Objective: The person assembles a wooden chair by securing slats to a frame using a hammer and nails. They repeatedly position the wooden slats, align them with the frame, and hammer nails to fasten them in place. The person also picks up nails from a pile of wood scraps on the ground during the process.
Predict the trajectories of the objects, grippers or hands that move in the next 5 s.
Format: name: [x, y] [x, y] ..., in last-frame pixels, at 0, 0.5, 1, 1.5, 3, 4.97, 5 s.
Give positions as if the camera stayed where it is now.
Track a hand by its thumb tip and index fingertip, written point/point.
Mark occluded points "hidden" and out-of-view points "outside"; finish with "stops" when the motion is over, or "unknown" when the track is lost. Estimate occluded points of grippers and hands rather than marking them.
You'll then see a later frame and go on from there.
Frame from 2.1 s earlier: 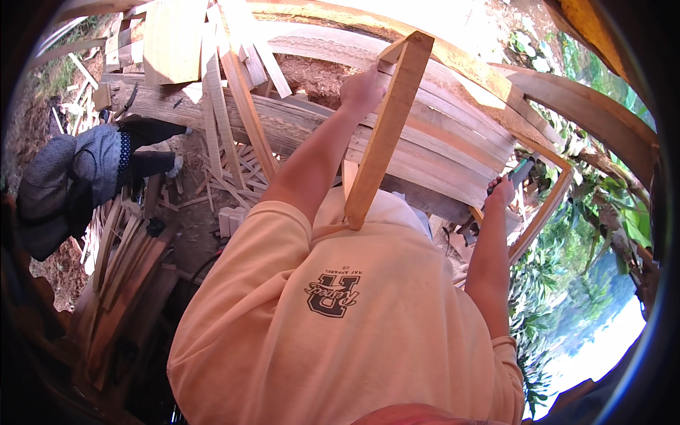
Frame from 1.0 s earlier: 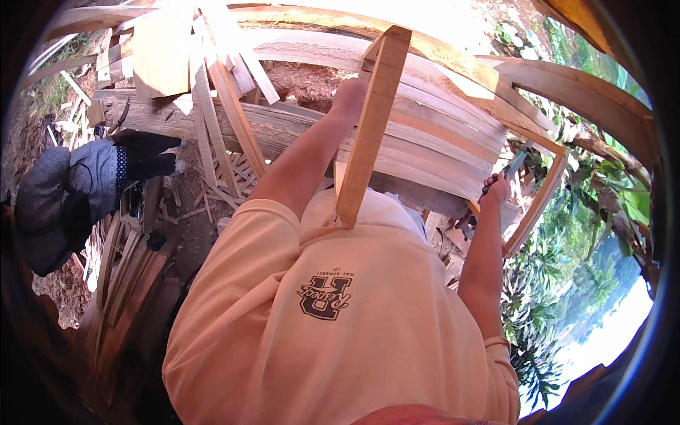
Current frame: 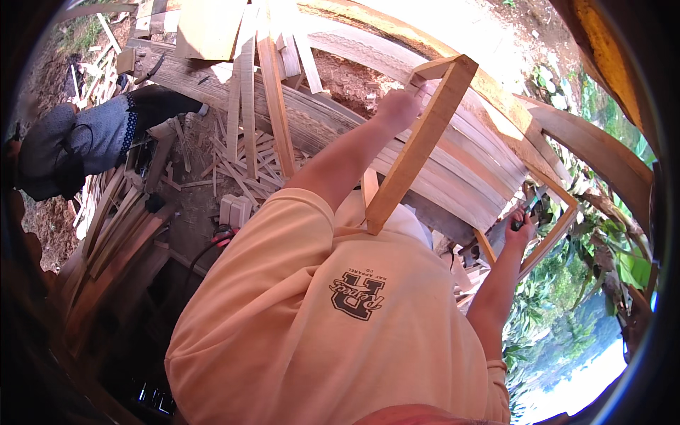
claw hammer with green and black handle: [529, 206] [525, 204] [522, 206] [525, 205] [501, 192] [391, 74] [392, 75]
left hand: [418, 107]/[421, 85] [422, 110]/[421, 84] [416, 109]/[411, 100] [416, 103]/[419, 90] [410, 108]/[397, 96] [424, 97]/[409, 107] [424, 97]/[409, 107]
right hand: [527, 211]/[523, 205] [527, 208]/[521, 202] [523, 211]/[517, 204] [525, 210]/[520, 202] [487, 216]/[486, 210] [425, 82]/[432, 85] [425, 83]/[432, 86]

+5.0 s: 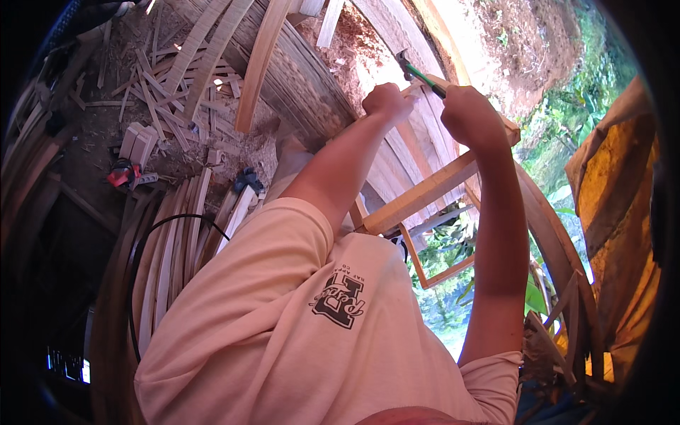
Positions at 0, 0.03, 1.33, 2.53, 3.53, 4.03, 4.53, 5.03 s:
claw hammer with green and black handle: [422, 78] [422, 79] [423, 227] [434, 224] [427, 219] [432, 223] [418, 219] [372, 251]
bunch of metal nails: hidden hidden hidden hidden hidden hidden [405, 67] [408, 168]
left hand: [418, 101]/[394, 100] [418, 101]/[394, 100] [380, 93]/[367, 87] [376, 100]/[368, 94] [375, 91]/[365, 91] [378, 94]/[367, 83] [421, 70]/[429, 66] [421, 185]/[418, 181]
right hand: [453, 108]/[453, 112] [452, 109]/[453, 112] [408, 236]/[406, 232] [420, 226]/[420, 225] [415, 219]/[415, 219] [419, 227]/[420, 225] [395, 234]/[395, 229] [365, 269]/[366, 263]

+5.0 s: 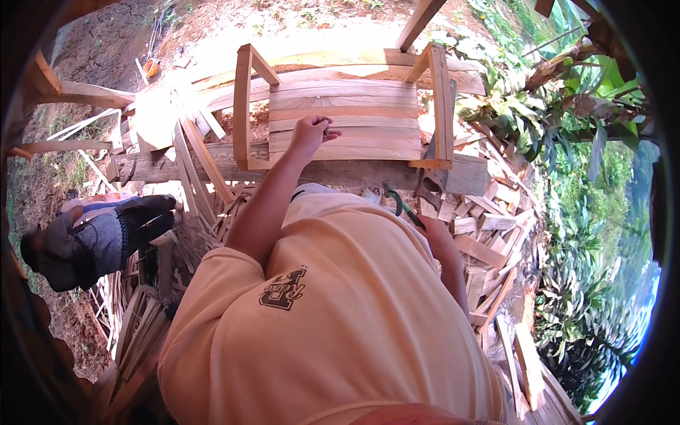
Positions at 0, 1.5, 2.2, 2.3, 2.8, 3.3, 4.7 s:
claw hammer with green and black handle: [405, 208] [416, 212] [336, 132] [326, 126] [320, 139] [320, 145] [296, 110]
small metal nail: hidden hidden [267, 186] [258, 172] [276, 109] [284, 113] [283, 115]
bunch of metal nails: [324, 125] [349, 126] [349, 126] [349, 126] [349, 126] [349, 126] hidden
left hand: [328, 120]/[332, 121] [338, 143]/[339, 146] [269, 187]/[271, 188] [260, 172]/[262, 173] [276, 111]/[277, 111] [285, 113]/[285, 113] [284, 115]/[285, 113]
right hand: [416, 230]/[417, 225] [430, 238]/[427, 229] [353, 157]/[356, 149] [341, 149]/[345, 141] [329, 154]/[332, 146] [326, 159]/[330, 151] [307, 131]/[309, 129]

